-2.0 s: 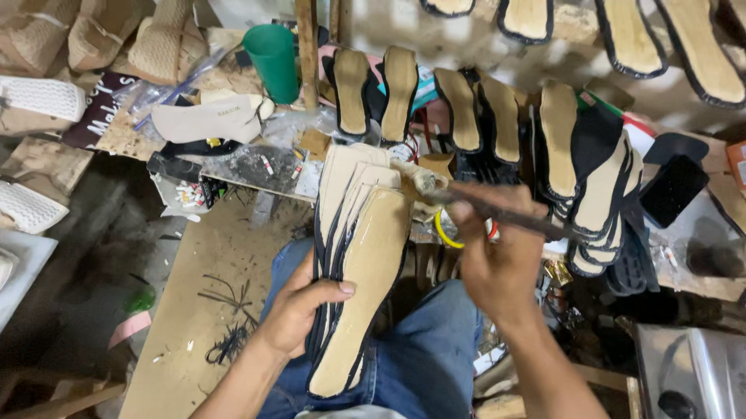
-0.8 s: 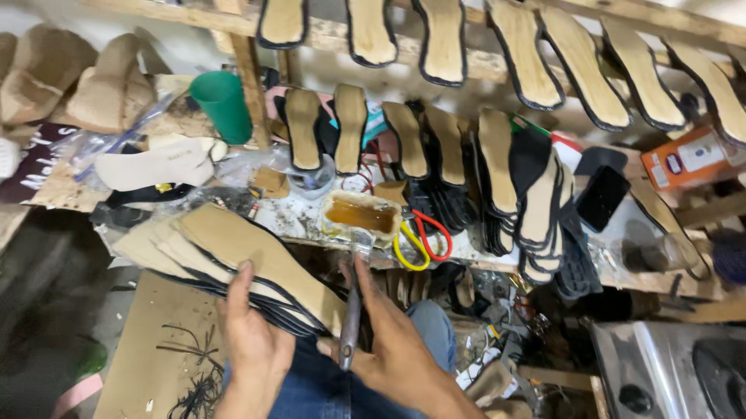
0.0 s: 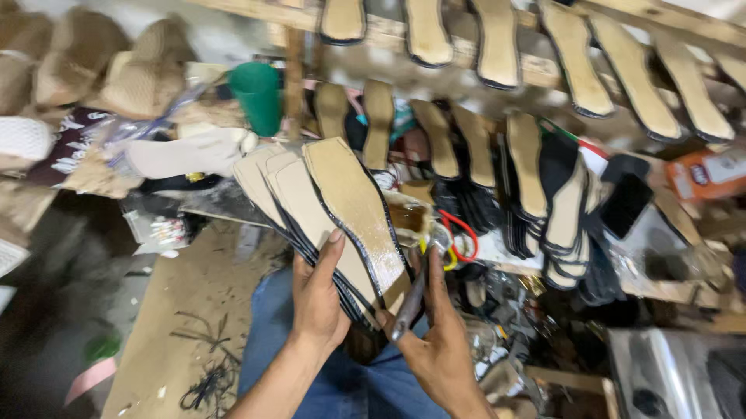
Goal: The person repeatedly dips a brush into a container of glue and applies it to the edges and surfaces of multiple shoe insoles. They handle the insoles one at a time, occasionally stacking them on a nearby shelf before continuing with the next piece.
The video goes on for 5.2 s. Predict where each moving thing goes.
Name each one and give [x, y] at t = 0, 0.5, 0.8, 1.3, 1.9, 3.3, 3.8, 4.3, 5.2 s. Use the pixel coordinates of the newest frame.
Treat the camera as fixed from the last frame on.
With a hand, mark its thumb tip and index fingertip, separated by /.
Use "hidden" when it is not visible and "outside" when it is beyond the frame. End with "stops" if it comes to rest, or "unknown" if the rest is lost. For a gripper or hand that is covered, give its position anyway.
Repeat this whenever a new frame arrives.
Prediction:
glue brush with dark handle: [414, 297] [480, 318] [478, 292] [361, 284] [293, 180] [450, 223] [446, 181] [480, 240] [456, 245]
stack of beige black-edged insoles: [321, 239] [417, 236] [362, 241] [275, 264] [246, 316] [314, 270] [310, 302] [348, 296] [357, 304]
tan black-edged insole: [359, 221] [515, 239] [429, 236] [305, 235] [231, 144] [265, 154] stops
tan black-edged insole: hidden hidden hidden hidden [261, 309] [327, 266] [320, 303] [359, 301] [365, 309]
left hand: [338, 238]/[341, 216] [443, 249]/[446, 232] [390, 249]/[390, 230] [296, 266]/[295, 245] [233, 293]/[251, 275] [303, 286]/[343, 276] [297, 296]/[330, 272] [352, 311]/[356, 276] [363, 336]/[363, 277]
right hand: [380, 319]/[438, 246] [441, 328]/[523, 273] [435, 317]/[501, 251] [349, 320]/[378, 237] [296, 210]/[289, 156] [434, 232]/[434, 216] [423, 199]/[429, 195] [462, 238]/[448, 226] [426, 250]/[420, 235]

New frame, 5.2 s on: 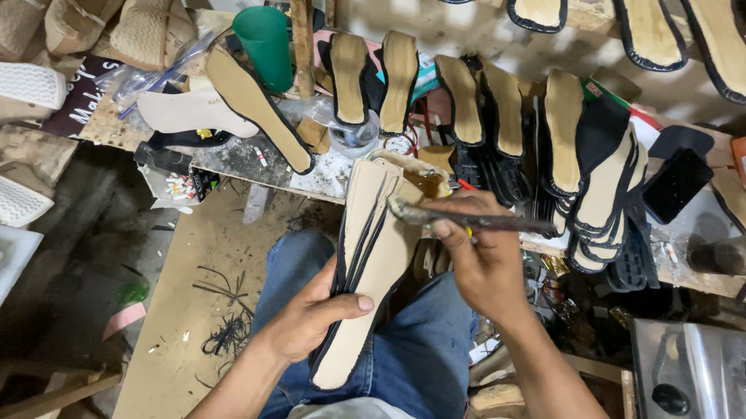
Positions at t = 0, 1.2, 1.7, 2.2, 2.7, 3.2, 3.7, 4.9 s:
glue brush with dark handle: [469, 219] [443, 232] [393, 339] [396, 306] [429, 279] [445, 199] [380, 362] [449, 174]
stack of beige black-edged insoles: [361, 274] [351, 272] [334, 249] [309, 223] [323, 234] [350, 266] [285, 243] [133, 155]
tan black-edged insole: [369, 279] [360, 279] [346, 254] [327, 226] [343, 240] [363, 278] [300, 242] [200, 130]
left hand: [365, 305]/[370, 246] [341, 276]/[356, 238] [329, 244]/[337, 227] [304, 227]/[303, 197] [317, 248]/[323, 212] [341, 284]/[350, 240] [271, 231]/[296, 216] [151, 147]/[121, 141]
right hand: [435, 222]/[430, 206] [412, 234]/[407, 217] [377, 351]/[356, 325] [384, 307]/[377, 282] [398, 292]/[393, 279] [431, 200]/[421, 183] [396, 361]/[355, 343] [434, 191]/[431, 180]

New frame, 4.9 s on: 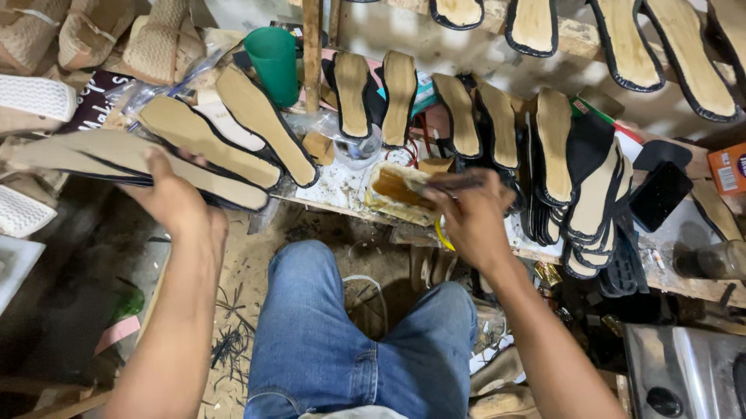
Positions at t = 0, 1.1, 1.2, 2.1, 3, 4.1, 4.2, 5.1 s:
glue brush with dark handle: [449, 185] [451, 257] [483, 244] [405, 324] [453, 228] [442, 359] [446, 350] [436, 160]
stack of beige black-edged insoles: [140, 166] [345, 276] [349, 272] [347, 280] [352, 284] [318, 224] [327, 217] [293, 243]
tan black-edged insole: [157, 163] [353, 284] [356, 281] [354, 286] [360, 293] [346, 186] [353, 177] [323, 214]
left hand: [159, 158]/[128, 153] [342, 286]/[343, 239] [346, 287]/[341, 233] [335, 286]/[342, 240] [344, 281]/[358, 233] [308, 205]/[327, 184] [318, 192]/[337, 177] [320, 260]/[317, 226]
right hand: [434, 201]/[431, 191] [430, 254]/[426, 232] [452, 241]/[442, 226] [399, 318]/[379, 304] [421, 228]/[417, 217] [415, 378]/[400, 349] [426, 367]/[405, 345] [417, 174]/[429, 173]

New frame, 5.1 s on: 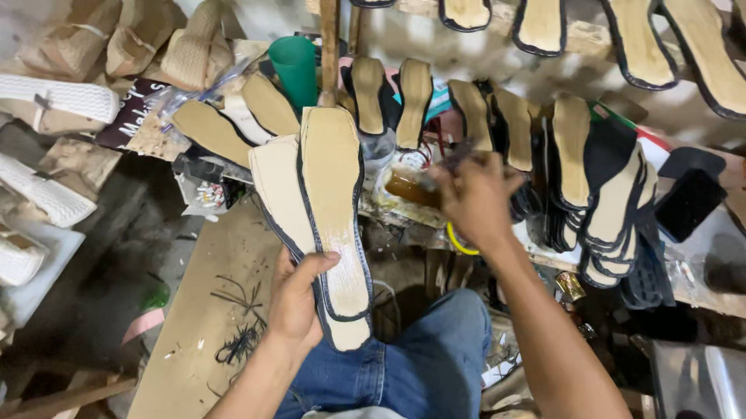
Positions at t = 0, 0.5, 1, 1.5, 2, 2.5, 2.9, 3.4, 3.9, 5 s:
glue brush with dark handle: [449, 163] [487, 188] [483, 247] [434, 314] [465, 305] [458, 274] [399, 309] [473, 289] [467, 291] [471, 284]
stack of beige black-edged insoles: [305, 239] [336, 222] [346, 227] [338, 232] [329, 222] [353, 248] [305, 242] [147, 186] [169, 188] [237, 178]
tan black-edged insole: [336, 212] [372, 202] [386, 204] [369, 210] [367, 196] [394, 231] [340, 221] [164, 163] [177, 155] [230, 314]
left hand: [330, 256]/[329, 224] [358, 241]/[363, 212] [365, 250]/[373, 223] [356, 238]/[363, 217] [350, 247]/[356, 224] [366, 279]/[381, 253] [319, 252]/[323, 236] [170, 170]/[157, 159] [164, 178]/[153, 171] [253, 170]/[255, 166]
right hand: [430, 176]/[443, 175] [462, 209]/[472, 215] [439, 250]/[436, 235] [412, 323]/[400, 305] [430, 303]/[420, 281] [430, 282]/[427, 266] [392, 320]/[377, 295] [450, 297]/[446, 287] [445, 299]/[443, 289] [450, 291]/[443, 279]

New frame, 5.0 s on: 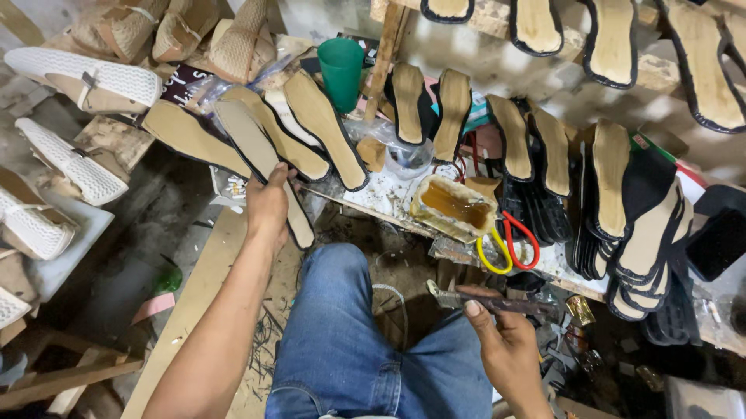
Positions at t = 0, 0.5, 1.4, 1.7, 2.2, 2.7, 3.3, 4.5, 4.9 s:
glue brush with dark handle: [492, 303] [550, 233] [478, 194] [528, 175] [525, 235] [491, 287] [519, 277] [417, 335] [468, 194]
stack of beige black-edged insoles: [266, 172] [255, 217] [314, 292] [334, 287] [370, 281] [384, 276] [416, 269] [371, 294] [367, 301]
tan black-edged insole: [266, 170] [255, 215] [316, 291] [337, 287] [371, 281] [387, 279] [422, 269] [375, 294] [370, 299]
left hand: [282, 166]/[285, 162] [262, 204]/[281, 210] [327, 287]/[320, 261] [324, 274]/[345, 253] [365, 273]/[375, 242] [385, 293]/[382, 232] [403, 315]/[412, 255] [359, 259]/[389, 260] [357, 260]/[382, 272]
right hand: [470, 307]/[463, 294] [521, 230]/[518, 215] [463, 207]/[466, 198] [494, 192]/[501, 193] [509, 236]/[495, 242] [462, 280]/[456, 274] [492, 264]/[482, 249] [405, 335]/[395, 311] [455, 205]/[458, 197]

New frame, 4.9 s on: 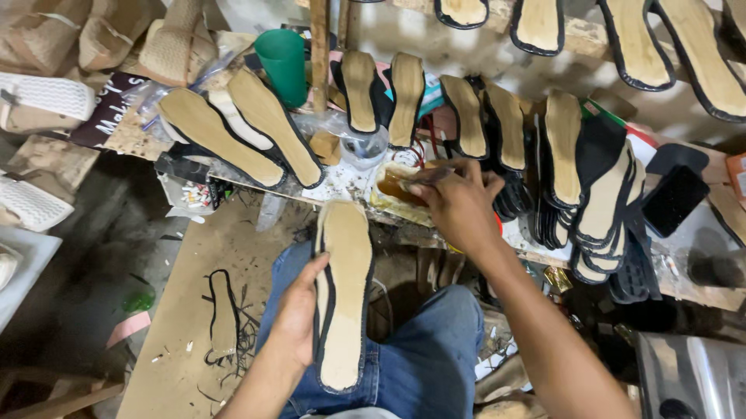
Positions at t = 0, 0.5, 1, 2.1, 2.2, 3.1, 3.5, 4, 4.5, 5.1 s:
glue brush with dark handle: [429, 178] [466, 224] [457, 237] [418, 302] [416, 285] [443, 318] [495, 288] [499, 289] [508, 295] [466, 160]
stack of beige black-edged insoles: [340, 297] [353, 274] [366, 282] [297, 225] [299, 223] [306, 233] [160, 246] [189, 317] [209, 311] [265, 292]
tan black-edged insole: [344, 294] [360, 272] [375, 282] [310, 191] [316, 197] [321, 206] [164, 221] [185, 295] [227, 237] [227, 237]
left hand: [326, 257]/[353, 266] [347, 264]/[359, 234] [356, 270]/[372, 231] [292, 221]/[304, 193] [292, 212]/[313, 188] [313, 216]/[315, 190] [177, 232]/[180, 220] [195, 296]/[192, 289] [212, 296]/[198, 286] [252, 298]/[267, 254]
right hand: [417, 191]/[420, 182] [447, 238]/[433, 232] [430, 238]/[426, 221] [409, 324]/[399, 301] [405, 317]/[400, 300] [414, 317]/[402, 295] [466, 289]/[462, 271] [475, 288]/[474, 279] [472, 288]/[474, 270] [443, 180]/[454, 176]

